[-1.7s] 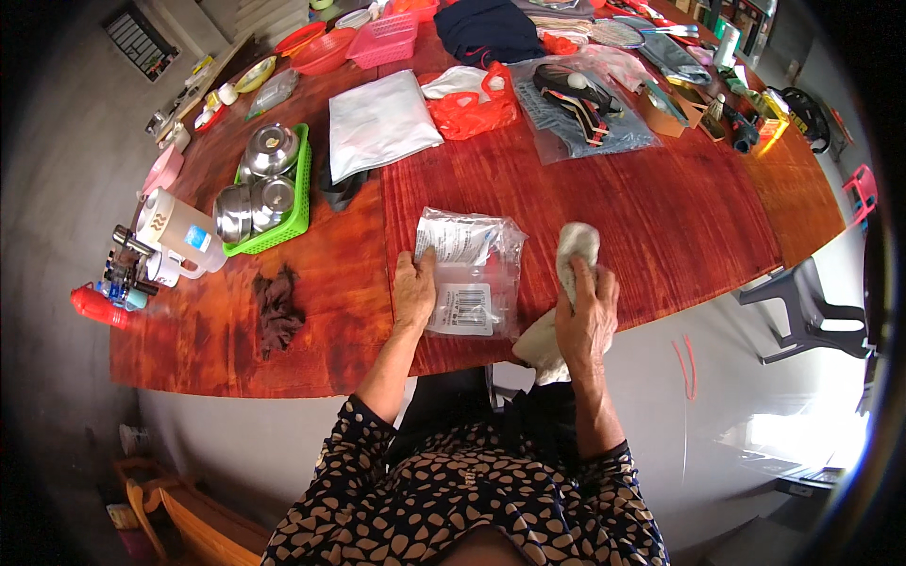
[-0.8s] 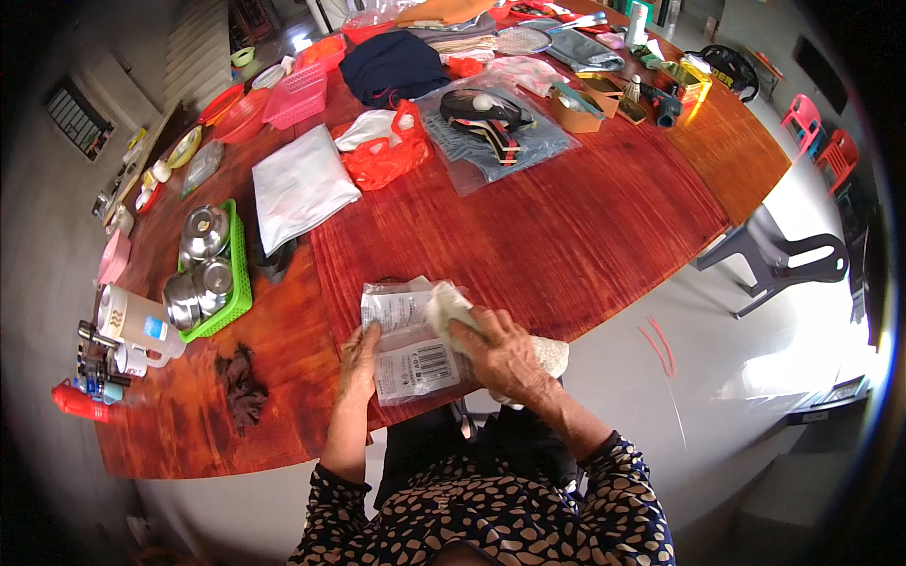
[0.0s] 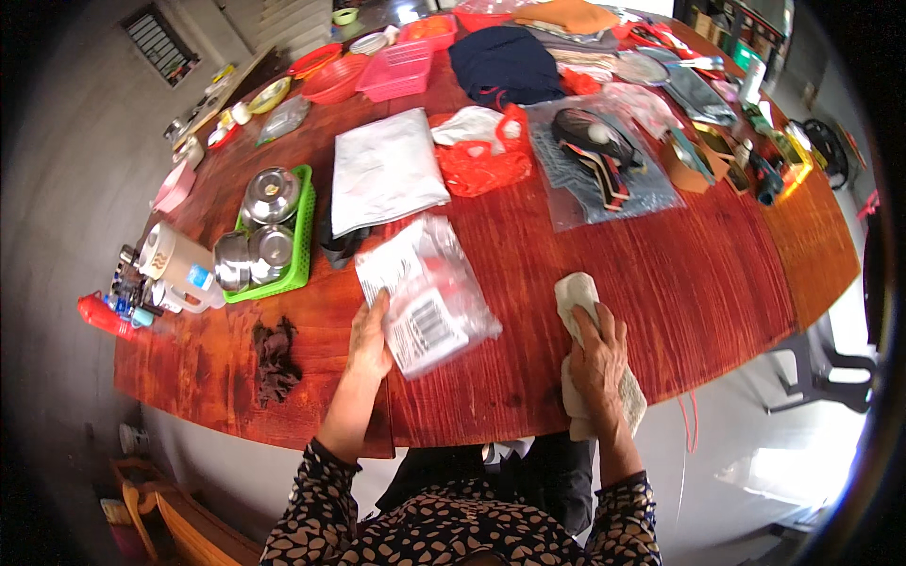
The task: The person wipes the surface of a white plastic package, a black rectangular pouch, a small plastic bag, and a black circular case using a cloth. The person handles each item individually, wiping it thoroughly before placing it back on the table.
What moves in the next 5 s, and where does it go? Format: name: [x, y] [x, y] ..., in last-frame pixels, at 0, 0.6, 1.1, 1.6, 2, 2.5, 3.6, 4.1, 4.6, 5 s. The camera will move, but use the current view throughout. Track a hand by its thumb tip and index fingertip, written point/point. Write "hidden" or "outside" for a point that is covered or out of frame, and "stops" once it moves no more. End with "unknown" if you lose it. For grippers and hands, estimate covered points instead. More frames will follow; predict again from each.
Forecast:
small clear plastic bag with barcode label: [426, 296] [373, 164] [383, 159] stops
off-white cloth: [595, 354] [593, 353] [594, 354] [590, 355] [587, 357] [596, 354] [582, 328] [530, 352] [568, 331] [537, 396]
black round case with table tennis paddles: [595, 146] [595, 146] [595, 146] [595, 146] [594, 142] [590, 161] [522, 328] [542, 307] [522, 324] [536, 324]
left hand: [383, 292]/[393, 286] [355, 179]/[345, 190] [392, 174]/[353, 156] [497, 163]/[481, 154] [631, 189]/[603, 190] [588, 233]/[582, 227] [477, 418]/[476, 391] [495, 402]/[486, 369] [502, 397]/[482, 386] [501, 393]/[485, 379]
right hand: [584, 344]/[579, 311] [590, 355]/[584, 318] [590, 358]/[583, 324] [580, 353]/[576, 321] [570, 357]/[571, 319] [581, 345]/[588, 313] [572, 294]/[576, 270] [490, 346]/[480, 334] [554, 298]/[555, 270] [530, 419]/[521, 392]

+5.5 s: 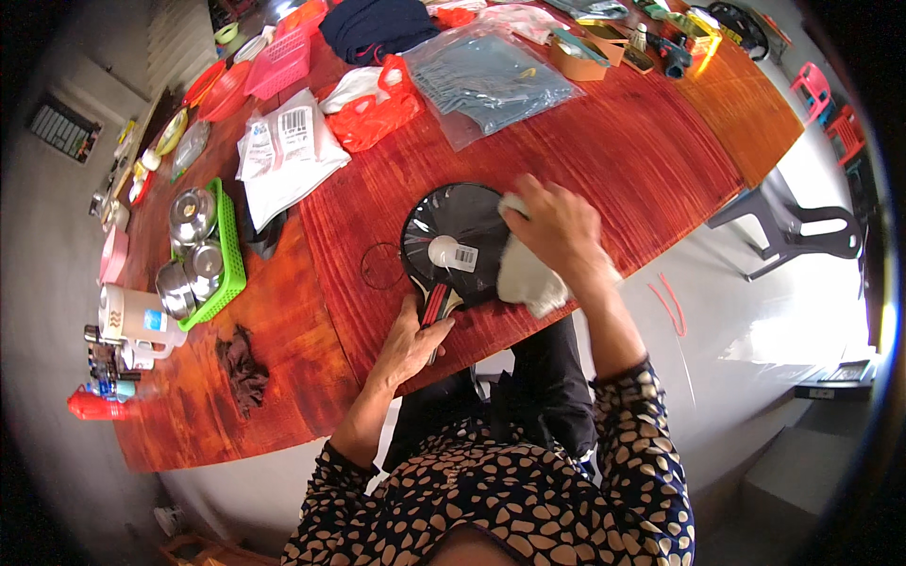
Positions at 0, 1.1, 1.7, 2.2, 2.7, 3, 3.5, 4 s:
off-white cloth: [534, 260] [475, 268] [426, 297] [522, 266] [511, 254] [414, 293] [536, 243] [439, 278]
black round case with table tennis paddles: [456, 245] [439, 257] [439, 230] [427, 252] [419, 258] [449, 235] [453, 279] [422, 331]
left hand: [454, 320]/[432, 308] [451, 359]/[461, 335] [419, 369]/[458, 369] [410, 374]/[473, 352] [463, 357]/[452, 336] [468, 358]/[454, 321] [454, 362]/[447, 355] [450, 356]/[434, 325]
right hand: [511, 211]/[529, 194] [478, 286]/[487, 241] [444, 331]/[437, 302] [521, 247]/[518, 213] [497, 266]/[525, 204] [436, 334]/[407, 288] [534, 213]/[530, 178] [460, 315]/[460, 257]

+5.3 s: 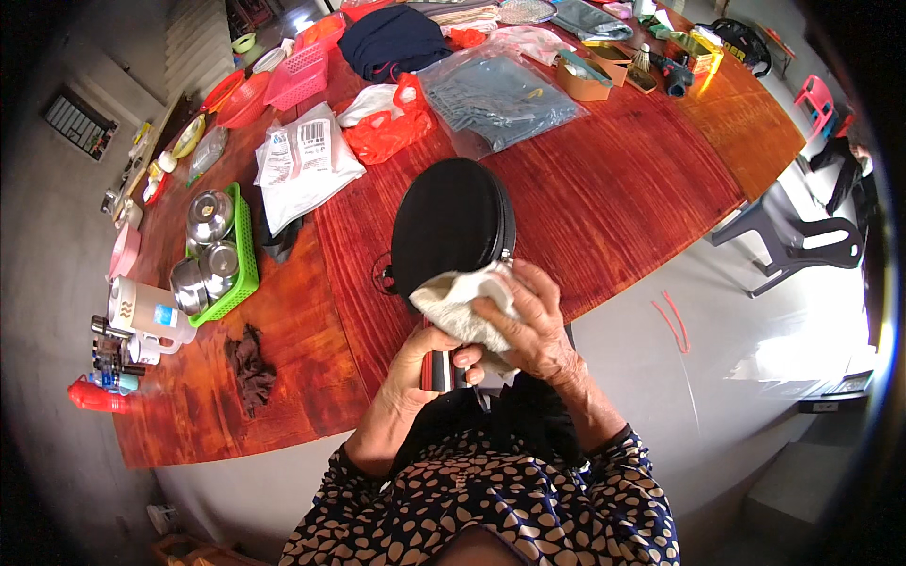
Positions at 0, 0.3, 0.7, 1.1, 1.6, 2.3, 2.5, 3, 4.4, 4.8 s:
off-white cloth: [469, 308] [481, 311] [480, 303] [505, 359] [479, 362] [511, 349] [516, 306] [511, 236] [468, 270] [441, 291]
black round case with table tennis paddles: [452, 236] [438, 233] [413, 234] [396, 228] [393, 231] [508, 244] [481, 243] [446, 264] [439, 269] [463, 251]
left hand: [452, 332]/[474, 311] [444, 319]/[462, 306] [457, 326]/[460, 315] [440, 321]/[444, 290] [445, 323]/[447, 292] [484, 334]/[441, 286] [488, 340]/[447, 278] [461, 375]/[456, 363] [452, 378]/[451, 355] [460, 386]/[462, 365]
right hand: [484, 334]/[478, 295] [487, 343]/[474, 307] [498, 332]/[489, 288] [503, 355]/[492, 320] [469, 381]/[478, 327] [561, 274]/[531, 252] [524, 290]/[528, 245] [485, 214]/[483, 170] [477, 291]/[443, 258] [443, 309]/[412, 283]

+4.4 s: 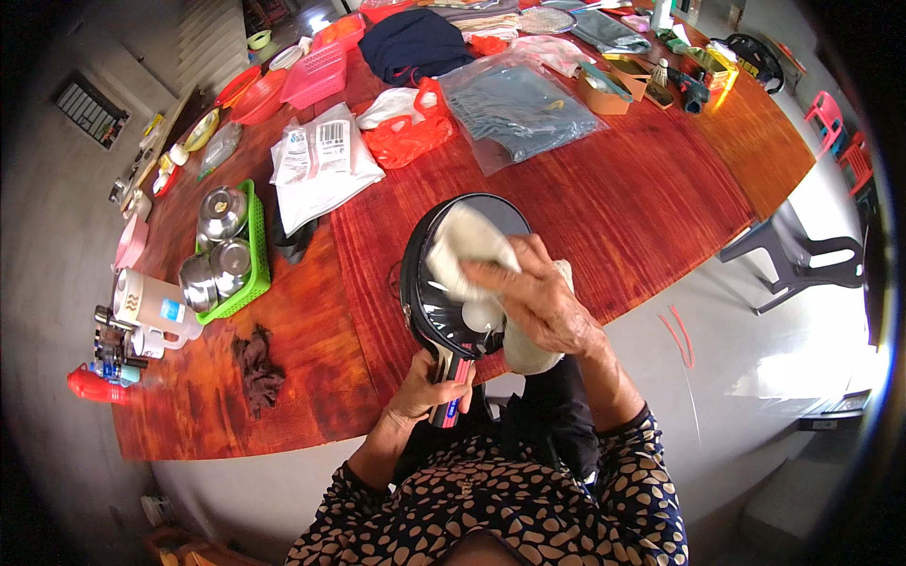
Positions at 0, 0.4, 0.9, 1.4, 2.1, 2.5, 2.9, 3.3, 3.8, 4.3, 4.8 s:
off-white cloth: [494, 282] [465, 302] [513, 311] [472, 337] [469, 399] [472, 362] [516, 381] [469, 335] [503, 360] [499, 308] [507, 302]
black round case with table tennis paddles: [460, 279] [484, 261] [450, 265] [422, 243] [402, 237] [393, 230] [376, 220] [378, 217] [394, 204] [438, 195] [445, 198]
left hand: [468, 388]/[468, 365] [476, 396]/[478, 375] [461, 365]/[464, 347] [437, 322]/[454, 306] [437, 323]/[443, 310] [449, 305]/[460, 277] [435, 292]/[433, 259] [430, 279]/[433, 259] [454, 276]/[444, 251] [466, 263]/[442, 237] [473, 264]/[440, 233]
right hand: [501, 303]/[470, 269] [466, 320]/[437, 293] [512, 273]/[525, 237] [478, 345]/[446, 305] [486, 403]/[459, 373] [463, 349]/[464, 303] [509, 389]/[490, 345] [478, 363]/[463, 314] [508, 353]/[491, 322] [507, 331]/[478, 289] [509, 316]/[484, 277]

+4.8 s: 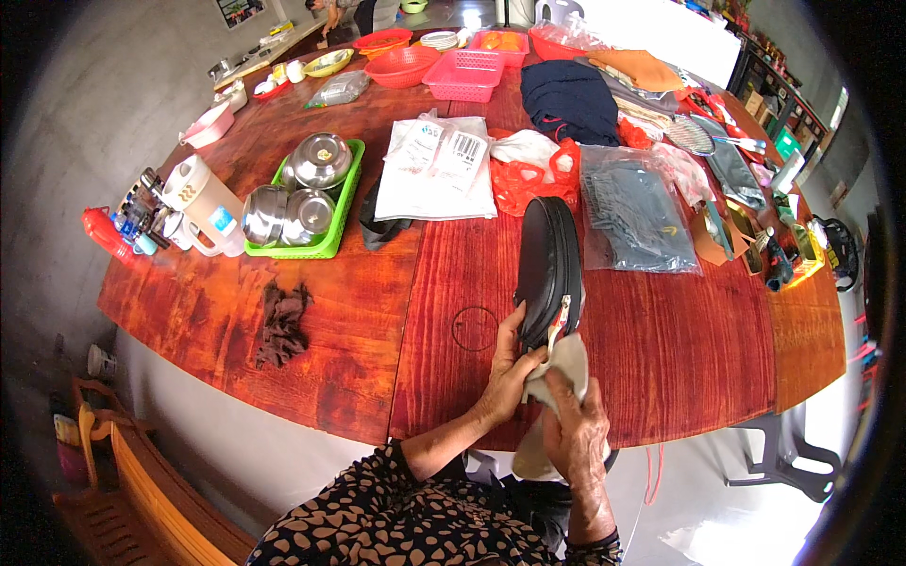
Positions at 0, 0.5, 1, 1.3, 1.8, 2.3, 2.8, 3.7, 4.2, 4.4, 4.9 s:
off-white cloth: [556, 398] [544, 410] [534, 421] [534, 426] [533, 440] [549, 395] [572, 415] [574, 376] [564, 381] [551, 411] [534, 445]
black round case with table tennis paddles: [549, 276] [536, 264] [562, 263] [571, 263] [565, 238] [546, 262] [565, 264] [568, 259] [558, 268] [556, 255] [574, 262]
left hand: [543, 348]/[527, 303] [538, 336]/[517, 298] [552, 356]/[531, 305] [563, 362]/[537, 303] [569, 341]/[536, 285] [536, 337]/[524, 301] [559, 364]/[535, 308] [543, 333]/[538, 299] [542, 338]/[532, 305] [554, 343]/[530, 296] [566, 356]/[544, 302]
right hand: [550, 409]/[551, 368] [534, 432]/[533, 390] [529, 396]/[550, 347] [538, 408]/[544, 362] [545, 420]/[540, 392] [543, 405]/[548, 361] [592, 391]/[592, 364] [563, 380]/[573, 341] [557, 399]/[557, 365] [552, 431]/[544, 403] [560, 405]/[546, 386]

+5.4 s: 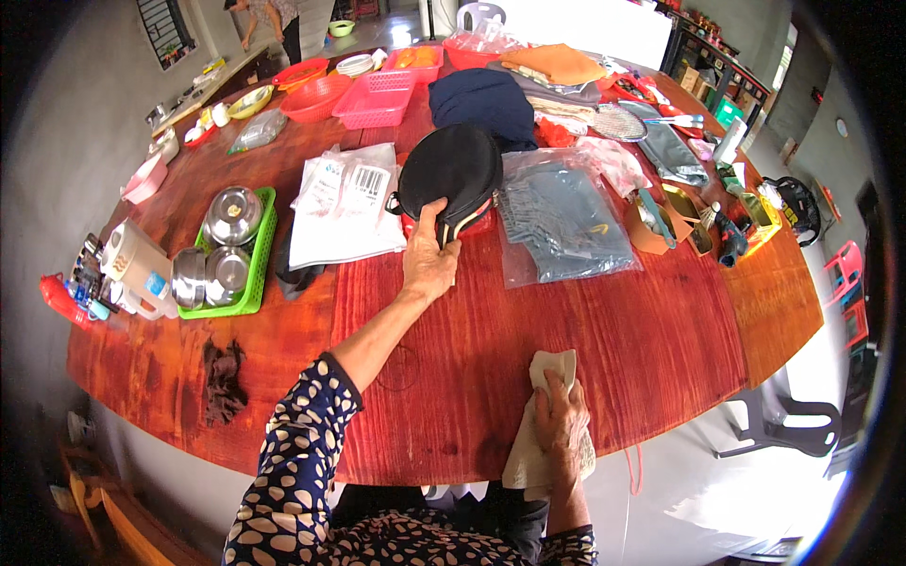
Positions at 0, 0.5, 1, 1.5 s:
black round case with table tennis paddles: [449, 175] [434, 171] [430, 170] [439, 160]
left hand: [451, 243]/[442, 204] [439, 219]/[435, 184] [438, 212]/[425, 179] [442, 185]/[444, 184]

